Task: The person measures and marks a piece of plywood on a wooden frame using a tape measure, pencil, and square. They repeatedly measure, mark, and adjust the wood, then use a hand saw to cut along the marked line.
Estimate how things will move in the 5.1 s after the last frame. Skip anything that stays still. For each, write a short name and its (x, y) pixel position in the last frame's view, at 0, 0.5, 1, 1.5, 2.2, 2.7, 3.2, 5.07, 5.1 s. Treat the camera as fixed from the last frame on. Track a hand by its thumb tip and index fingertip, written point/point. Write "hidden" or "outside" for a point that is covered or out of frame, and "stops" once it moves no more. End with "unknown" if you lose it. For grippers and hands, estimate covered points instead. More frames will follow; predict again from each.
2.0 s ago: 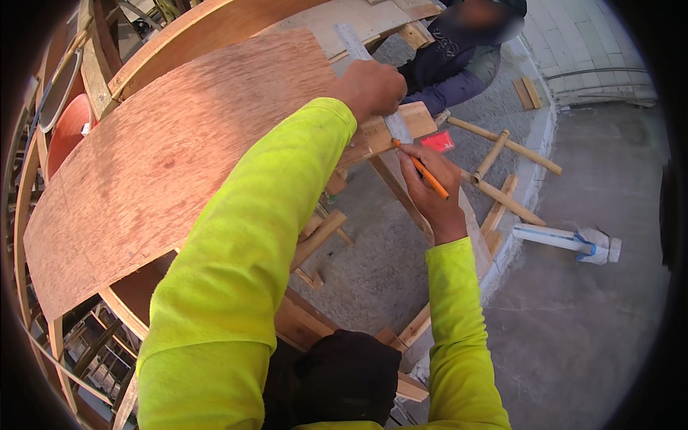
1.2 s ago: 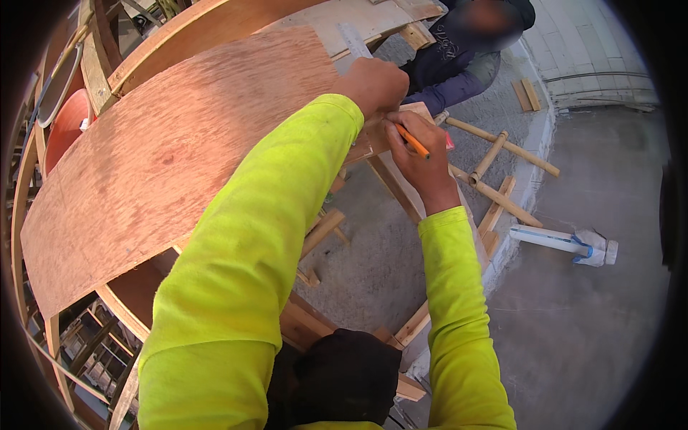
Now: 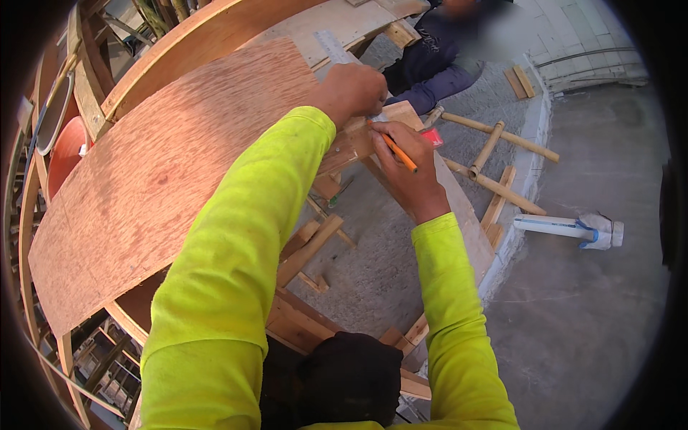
orange carpenter pencil: (396, 148) (417, 163) (442, 241) (352, 205) (341, 185) (349, 186) (347, 181) (377, 190) (377, 189)
metal try square with red handle: (374, 114) (379, 126) (388, 135) (328, 119) (329, 96) (334, 89) stops
left hand: (370, 108)/(373, 100) (370, 107)/(372, 102) (404, 164)/(402, 147) (352, 169)/(348, 161) (345, 153)/(342, 142) (349, 152)/(346, 142) (351, 146)/(348, 137) (348, 148)/(341, 137) (349, 148)/(341, 136)
right hand: (375, 135)/(376, 128) (410, 162)/(409, 145) (439, 212)/(437, 197) (346, 182)/(340, 169) (339, 163)/(329, 156) (347, 162)/(338, 156) (344, 161)/(333, 157) (367, 178)/(375, 171) (367, 177)/(375, 169)

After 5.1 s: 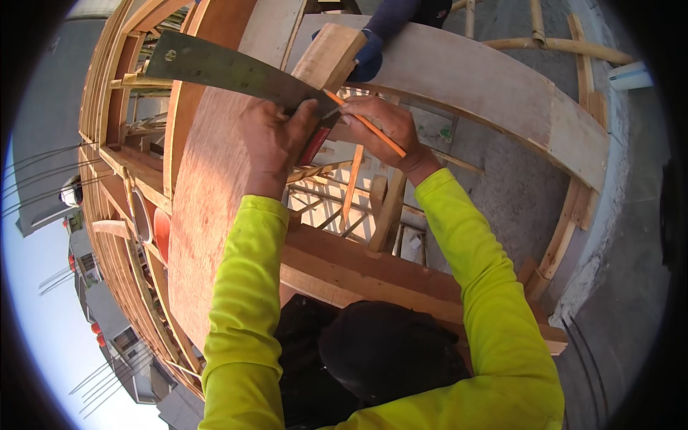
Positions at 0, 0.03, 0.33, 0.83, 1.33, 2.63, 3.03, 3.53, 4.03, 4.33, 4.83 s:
orange carpenter pencil: (367, 124) (366, 123) (376, 121) (380, 120) (471, 186) (532, 348) hidden hidden hidden hidden hidden
metal try square with red handle: (253, 77) (253, 76) (255, 72) (256, 70) (369, 215) (521, 349) hidden hidden hidden hidden hidden
narrow plywood strip: hidden hidden hidden hidden hidden hidden hidden (286, 334) (295, 334) (299, 341) (301, 321)
left hand: (311, 105)/(300, 101) (312, 105)/(300, 100) (311, 96)/(296, 98) (311, 99)/(301, 98) (389, 178)/(390, 169) (293, 295)/(290, 287) (281, 304)/(278, 296) (273, 338)/(267, 327) (283, 327)/(276, 317) (279, 322)/(273, 315) (179, 213)/(182, 207)
right hand: (348, 119)/(346, 108) (348, 118)/(346, 106) (359, 119)/(356, 111) (360, 121)/(362, 117) (455, 176)/(431, 181) (525, 349)/(534, 340) (507, 334)/(523, 329) (517, 333)/(526, 329) (518, 350)/(523, 347) (540, 331)/(541, 327) (544, 243)/(542, 236)

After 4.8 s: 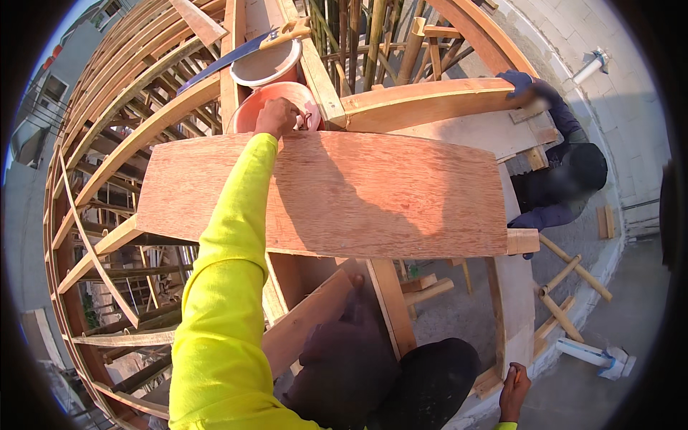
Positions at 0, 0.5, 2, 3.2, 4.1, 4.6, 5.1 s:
orange carpenter pencil: hidden (509, 389) hidden (497, 354) (453, 340) (442, 337) (455, 356)
white tape measure: (306, 118) (306, 118) (298, 121) outside (481, 411) (460, 399) (478, 414)
left hand: (293, 113)/(299, 113) (288, 95)/(290, 91) (298, 102)/(296, 102) (489, 344)/(500, 358) (453, 316)/(461, 279) (435, 301)/(437, 291) (441, 329)/(441, 321)
right hand: (514, 367)/(509, 366) (506, 378)/(503, 377) (498, 379)/(495, 377) (486, 357)/(490, 314) (420, 354)/(464, 318) (413, 354)/(452, 313) (426, 372)/(463, 334)

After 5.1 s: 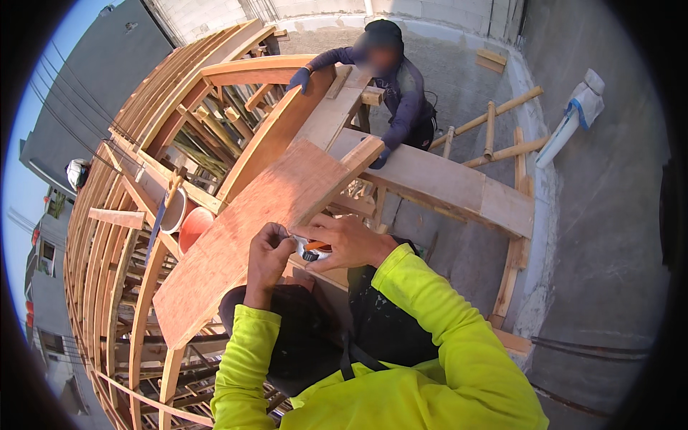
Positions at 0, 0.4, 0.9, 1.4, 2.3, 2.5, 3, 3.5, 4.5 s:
orange carpenter pencil: (316, 245) (342, 247) (389, 167) (382, 139) (382, 143) (383, 143) (388, 139) (454, 195) (472, 248)
white tape measure: (308, 250) (340, 245) (391, 155) (385, 134) (387, 142) (387, 143) (391, 141) (443, 198) (450, 247)
narrow plywood strip: hidden hidden hidden hidden hidden hidden hidden (296, 314) (151, 241)
left hand: (292, 239)/(289, 236) (314, 244)/(310, 236) (328, 191)/(325, 185) (343, 169)/(341, 165) (343, 169)/(343, 167) (342, 169)/(343, 168) (331, 163)/(329, 160) (292, 313)/(275, 306) (111, 232)/(115, 228)
right hand: (312, 270)/(294, 229) (341, 256)/(321, 229) (400, 170)/(380, 157) (394, 139)/(379, 135) (393, 141)/(375, 140) (394, 141)/(375, 139) (398, 145)/(379, 135) (444, 212)/(433, 188) (442, 268)/(447, 222)

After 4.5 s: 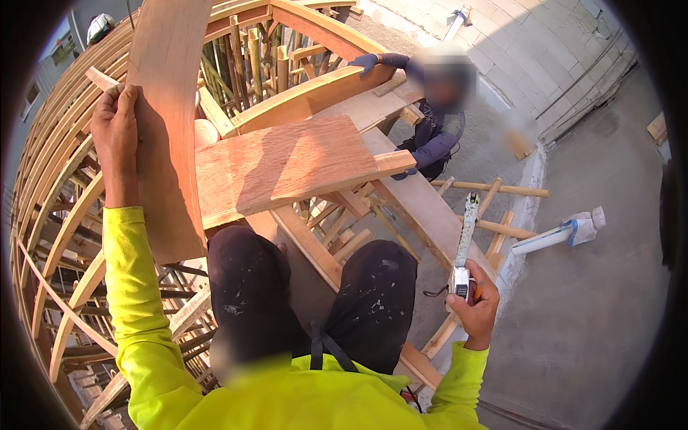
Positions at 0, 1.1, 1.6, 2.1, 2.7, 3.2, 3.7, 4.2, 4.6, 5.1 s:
orange carpenter pencil: (478, 292) (361, 215) (366, 226) (281, 218) (315, 219) (315, 214) (313, 212) (317, 223) stops
white tape measure: (461, 284) (346, 220) (344, 231) (260, 210) (245, 233) (236, 268) (253, 267) (244, 277) stops
narrow plywood strip: (167, 124) (258, 191) (256, 191) (251, 175) (243, 192) (240, 189) (238, 192) (247, 187) stops
left hand: (130, 84)/(134, 84) (225, 182)/(227, 192) (236, 185)/(239, 189) (270, 180)/(276, 192) (254, 229)/(252, 241) (263, 246)/(257, 251) (271, 242)/(277, 249) (260, 252)/(261, 265) stops
right hand: (449, 297)/(465, 263) (336, 227)/(342, 203) (339, 227)/(345, 207) (255, 215)/(275, 188) (299, 214)/(295, 216) (299, 207)/(299, 206) (299, 206)/(300, 204) (299, 224)/(301, 225) (297, 227)/(300, 226) (296, 233)/(299, 230)

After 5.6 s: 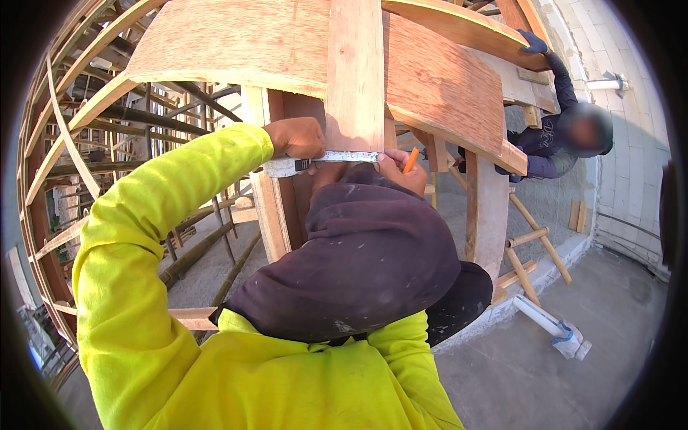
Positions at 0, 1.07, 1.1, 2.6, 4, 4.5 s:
orange carpenter pencil: (411, 161) (440, 118) (441, 112) (424, 102) (449, 88) (472, 79)
white tape measure: (284, 167) (316, 154) (320, 147) (316, 147) stops
narrow plywood strip: (356, 71) (362, 56) (365, 52) (362, 57) (364, 64) (363, 65)
left hand: (320, 154)/(314, 166) (355, 130)/(347, 134) (358, 125)/(350, 131) (351, 117)/(339, 127) (345, 123)/(336, 127) (346, 122)/(333, 128)
right hand: (381, 155)/(384, 153) (410, 121)/(411, 116) (411, 115)/(412, 112) (407, 104)/(406, 100) (449, 82)/(444, 57) (472, 71)/(458, 82)

